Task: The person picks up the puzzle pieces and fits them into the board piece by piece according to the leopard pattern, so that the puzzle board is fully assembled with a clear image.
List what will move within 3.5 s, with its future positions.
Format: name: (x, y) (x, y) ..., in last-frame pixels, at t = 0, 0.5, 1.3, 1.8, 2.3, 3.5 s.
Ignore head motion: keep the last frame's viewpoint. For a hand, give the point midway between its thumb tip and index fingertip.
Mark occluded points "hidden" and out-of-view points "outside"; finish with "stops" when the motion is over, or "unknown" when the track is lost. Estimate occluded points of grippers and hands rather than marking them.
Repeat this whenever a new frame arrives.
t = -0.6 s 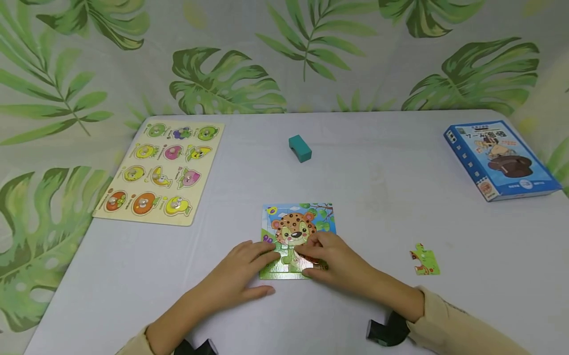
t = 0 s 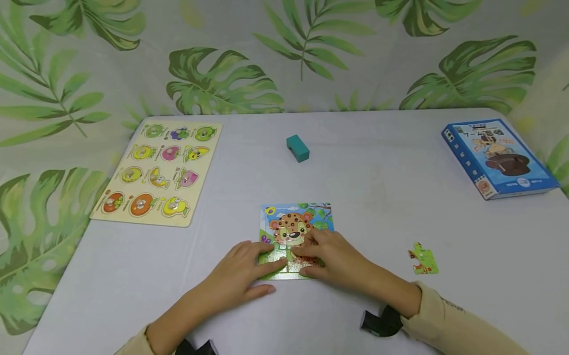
mostly green puzzle piece: (423, 259) (423, 259) (423, 259) (423, 259) (423, 259) (388, 254)
right hand: (299, 262) (303, 261) (394, 246) (429, 248) (423, 254) (387, 251)

